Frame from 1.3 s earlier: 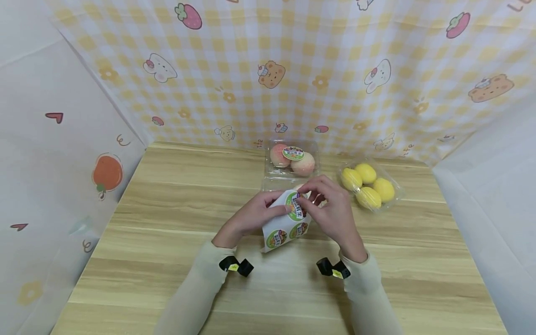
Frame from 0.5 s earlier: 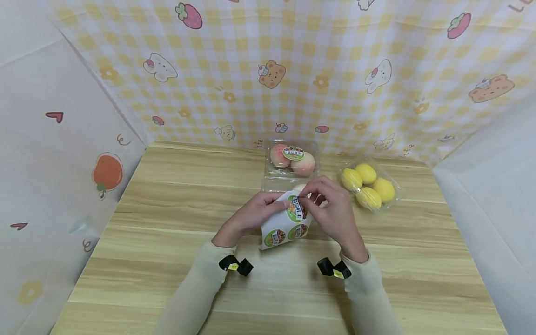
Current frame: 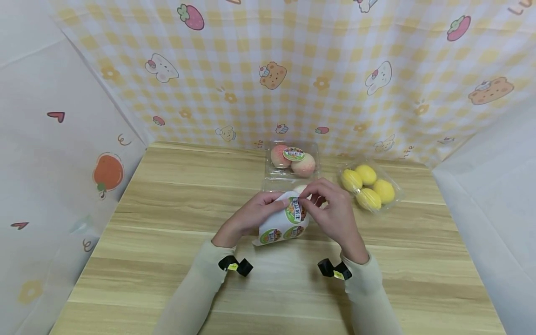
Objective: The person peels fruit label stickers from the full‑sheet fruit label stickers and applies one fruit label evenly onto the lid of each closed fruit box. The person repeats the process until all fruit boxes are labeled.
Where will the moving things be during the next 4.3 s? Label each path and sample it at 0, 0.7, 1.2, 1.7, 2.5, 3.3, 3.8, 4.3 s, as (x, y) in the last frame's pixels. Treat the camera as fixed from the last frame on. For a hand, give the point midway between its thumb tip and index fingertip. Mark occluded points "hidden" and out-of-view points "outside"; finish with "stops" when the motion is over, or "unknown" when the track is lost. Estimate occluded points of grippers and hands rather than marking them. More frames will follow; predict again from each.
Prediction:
left hand: (288, 204) (288, 203) (287, 201) (285, 198) (282, 196) (278, 193) stops

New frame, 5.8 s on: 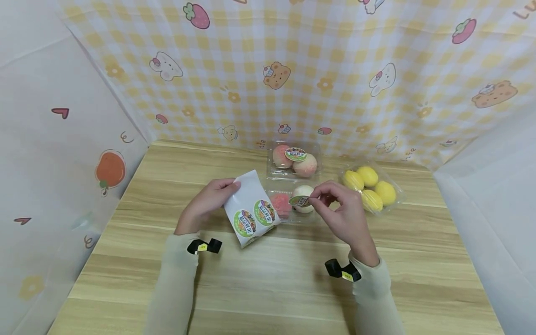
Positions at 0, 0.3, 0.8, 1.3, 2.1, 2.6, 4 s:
white sheet of fruit label stickers: (251, 208) (238, 215) (232, 215) (230, 221) stops
oval fruit label sticker: (300, 201) (300, 201) (301, 199) (302, 199) (302, 198) (297, 201) (285, 193)
left hand: (237, 185) (221, 183) (212, 185) (205, 188) (229, 178) (283, 196) (277, 190)
right hand: (309, 199) (309, 199) (310, 198) (311, 198) (310, 195) (303, 198) (292, 202)

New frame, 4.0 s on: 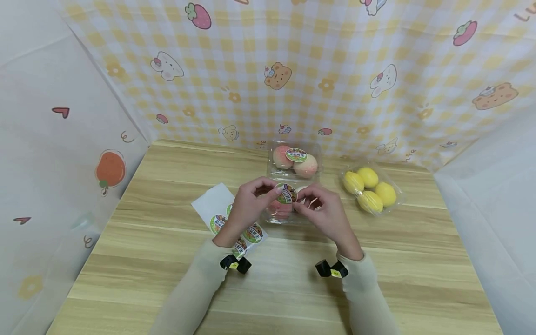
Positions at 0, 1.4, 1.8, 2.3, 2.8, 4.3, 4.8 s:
left hand: (277, 190) (282, 194) (283, 195) (283, 198) (284, 201) (287, 200) (269, 192)
right hand: (293, 203) (302, 193) (304, 192) (303, 195) (301, 196) (297, 203) (314, 197)

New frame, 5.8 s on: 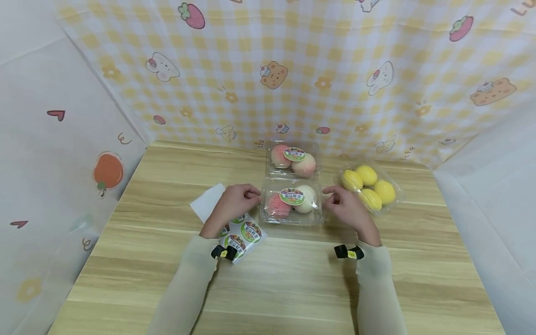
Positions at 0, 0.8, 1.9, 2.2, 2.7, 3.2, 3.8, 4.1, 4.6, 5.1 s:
oval fruit label sticker: (292, 196) (279, 196) (259, 190) (256, 187) (254, 183) (246, 177) (235, 170) (231, 166) (229, 163) (230, 158)
clear box with a pink and a white peach: (291, 202) (279, 202) (260, 196) (257, 194) (254, 191) (247, 185) (237, 178) (234, 174) (230, 170) (232, 166)
left hand: (257, 198) (246, 191) (228, 179) (224, 177) (223, 171) (221, 164) (210, 161) (205, 161) (199, 168) (201, 175)
right hand: (322, 199) (309, 205) (284, 211) (280, 210) (274, 211) (265, 207) (251, 201) (247, 196) (250, 181) (254, 180)

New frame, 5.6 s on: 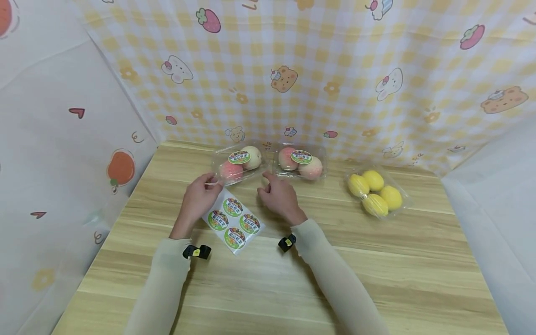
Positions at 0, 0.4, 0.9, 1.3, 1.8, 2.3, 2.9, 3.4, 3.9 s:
left hand: (213, 177) (213, 178) (242, 182) (271, 185) (314, 189) (340, 190) (346, 180) (350, 178) (351, 179)
right hand: (258, 181) (267, 185) (291, 192) (324, 196) (364, 192) (398, 198) (409, 206) (406, 208) (402, 209)

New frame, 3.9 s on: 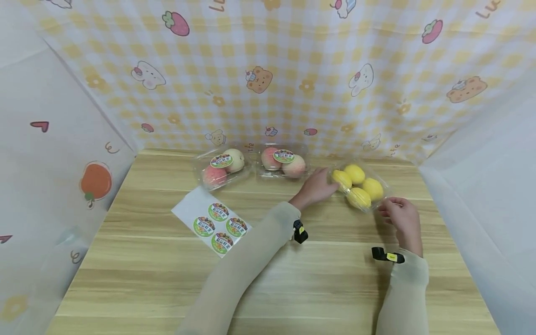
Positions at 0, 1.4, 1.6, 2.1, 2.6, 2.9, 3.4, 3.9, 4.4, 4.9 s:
clear box of four lemons: (358, 187) (347, 196) (345, 199) (340, 205) (329, 209) (319, 209) (308, 207) (297, 206) (289, 206) (285, 208)
left hand: (333, 175) (318, 187) (316, 190) (311, 198) (300, 204) (289, 206) (277, 208) (267, 207) (258, 210) (251, 214)
right hand: (383, 200) (375, 209) (374, 211) (370, 212) (360, 212) (350, 211) (336, 207) (325, 203) (316, 203) (313, 205)

